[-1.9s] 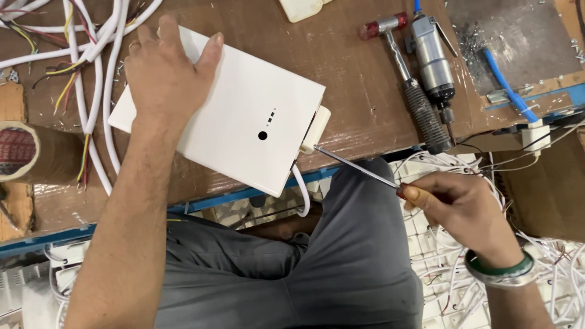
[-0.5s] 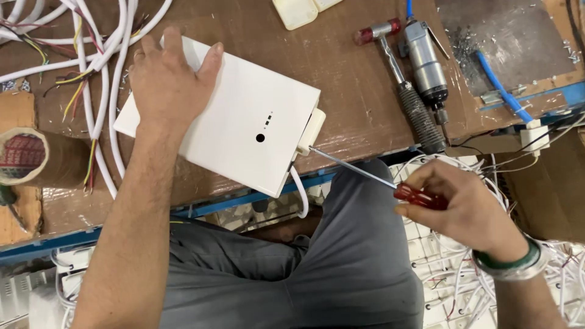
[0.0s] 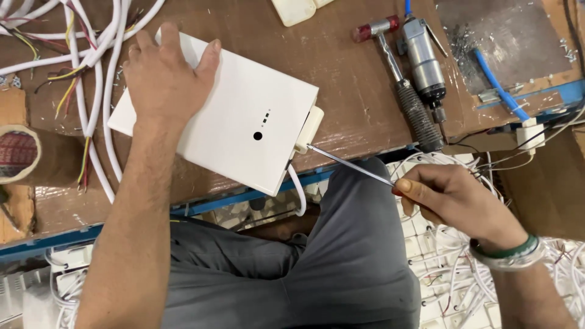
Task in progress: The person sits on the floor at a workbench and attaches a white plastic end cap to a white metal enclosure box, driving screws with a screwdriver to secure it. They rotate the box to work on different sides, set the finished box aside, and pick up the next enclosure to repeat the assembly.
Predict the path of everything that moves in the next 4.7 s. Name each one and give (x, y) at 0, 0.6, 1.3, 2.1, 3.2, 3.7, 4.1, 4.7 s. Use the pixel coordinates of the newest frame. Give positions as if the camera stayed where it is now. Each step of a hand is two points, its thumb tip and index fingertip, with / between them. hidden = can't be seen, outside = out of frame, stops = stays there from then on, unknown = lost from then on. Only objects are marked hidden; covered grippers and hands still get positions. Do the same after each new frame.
right hand: (405, 188)/(405, 196) (401, 182)/(403, 186) (401, 194)/(419, 182) (410, 188)/(417, 176) (416, 181)/(413, 191) (407, 186)/(406, 195) (407, 183)/(403, 185) (403, 195)/(401, 181)

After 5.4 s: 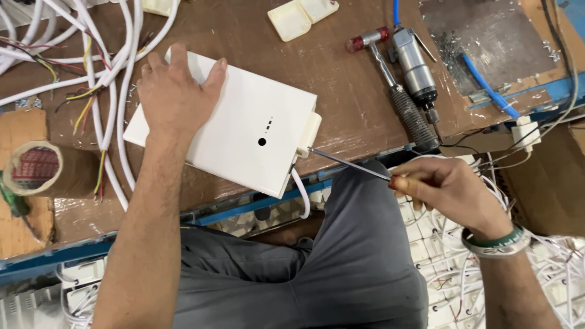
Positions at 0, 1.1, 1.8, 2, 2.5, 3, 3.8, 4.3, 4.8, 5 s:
white metal enclosure box with cable: (223, 123) (228, 121) (208, 97) (199, 117) (209, 126) (206, 131) (210, 123) stops
red-handled screwdriver: (380, 176) (341, 97) (367, 112) (358, 136) (381, 184) (404, 199) (404, 187) (405, 185) (400, 193) (413, 183)
left hand: (221, 67)/(179, 48) (214, 66)/(179, 41) (51, 49)/(87, 42) (72, 39)/(74, 44) (137, 59)/(121, 44) (144, 60)/(130, 54) (147, 51)/(125, 46) (141, 52)/(124, 54) (147, 57)/(123, 55) (138, 61)/(120, 54)
right hand: (401, 188)/(396, 177) (311, 143)/(332, 146) (292, 161)/(331, 142) (284, 194)/(324, 169) (393, 212)/(403, 198) (425, 226)/(430, 201) (431, 205)/(427, 195) (416, 205)/(441, 185) (421, 217)/(421, 202) (431, 200)/(443, 178)

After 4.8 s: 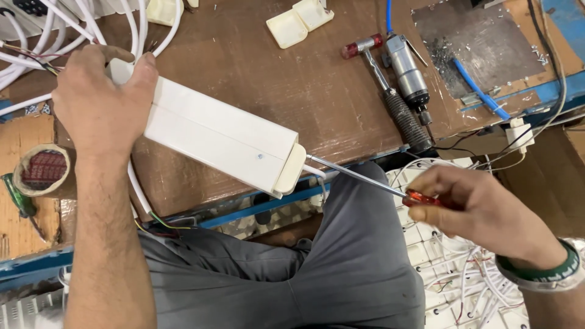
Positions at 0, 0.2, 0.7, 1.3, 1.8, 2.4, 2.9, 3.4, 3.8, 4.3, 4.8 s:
white metal enclosure box with cable: (210, 131) (208, 128) (201, 127) (181, 98) (170, 97) (158, 96) stops
red-handled screwdriver: (395, 192) (405, 180) (401, 182) (368, 132) (369, 113) (353, 117) (362, 116) (361, 117) (358, 117) (357, 119) (365, 115)
left hand: (146, 66)/(124, 64) (138, 70)/(120, 64) (247, 161)/(229, 94) (233, 145)/(241, 69) unknown
right hand: (416, 214)/(416, 200) (424, 196)/(434, 174) (420, 190)/(416, 187) (383, 154)/(385, 132) (383, 131)/(391, 109) (366, 138)/(374, 111) (389, 122)/(389, 132) (384, 123)/(383, 133) (370, 132)/(380, 110) (377, 132)/(379, 113) (383, 122)/(384, 126)

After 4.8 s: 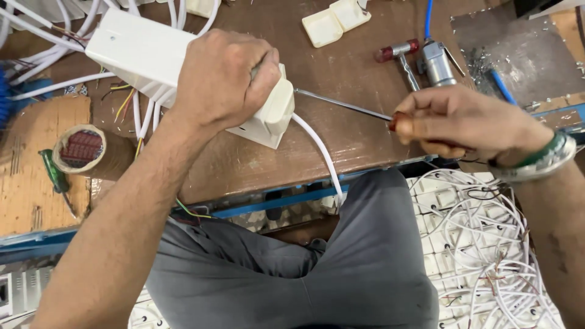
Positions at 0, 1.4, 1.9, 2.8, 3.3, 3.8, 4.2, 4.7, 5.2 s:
red-handled screwdriver: (384, 117) (379, 115) (379, 115) (376, 117) (380, 118) (358, 172) (353, 167) (355, 164) (353, 159)
left hand: (270, 58)/(260, 68) (266, 62)/(266, 63) (267, 65)/(267, 62) (263, 62)/(265, 62) (261, 57)/(262, 58) (258, 61)/(264, 64) (260, 64)/(265, 66) stops
right hand: (402, 125)/(402, 130) (392, 133)/(398, 115) (398, 134)/(396, 109) (393, 129)/(394, 118) (411, 142)/(401, 115) (377, 190)/(380, 167) (370, 185)/(379, 162) (383, 168)/(374, 171) (371, 177)/(387, 159)

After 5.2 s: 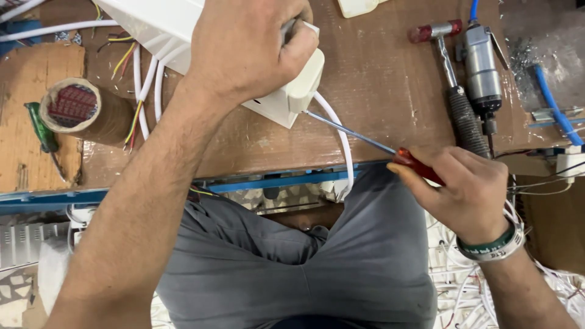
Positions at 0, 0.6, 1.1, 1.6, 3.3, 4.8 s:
white metal enclosure box with cable: (208, 41) (199, 39) (197, 40) (195, 46) (274, 120) outside
red-handled screwdriver: (386, 149) (381, 149) (380, 148) (372, 149) (394, 92) (394, 92)
left hand: (294, 29)/(297, 28) (290, 31)/(291, 33) (292, 35)/(291, 34) (292, 38)/(291, 33) (259, 125)/(314, 84) unknown
right hand: (394, 168)/(414, 150) (390, 169)/(403, 146) (391, 170)/(399, 147) (384, 170)/(385, 157) (329, 252)/(328, 216) outside

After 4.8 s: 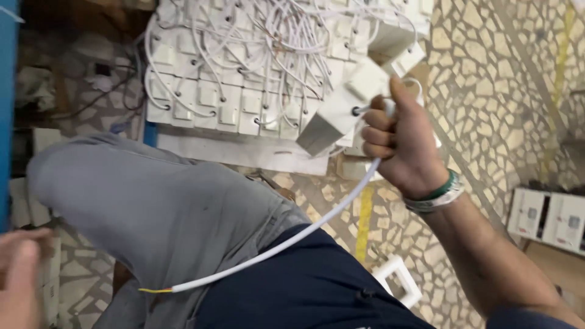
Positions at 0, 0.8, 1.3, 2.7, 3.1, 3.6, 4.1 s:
white metal enclosure box with cable: (346, 108) (344, 97) (373, 88) (316, 21) (335, 41) (343, 48) (344, 57)
right hand: (398, 78)/(385, 107) (429, 57)/(421, 60) (454, 34)/(445, 33) outside (473, 9)/(465, 12) (451, 17)/(449, 18) outside

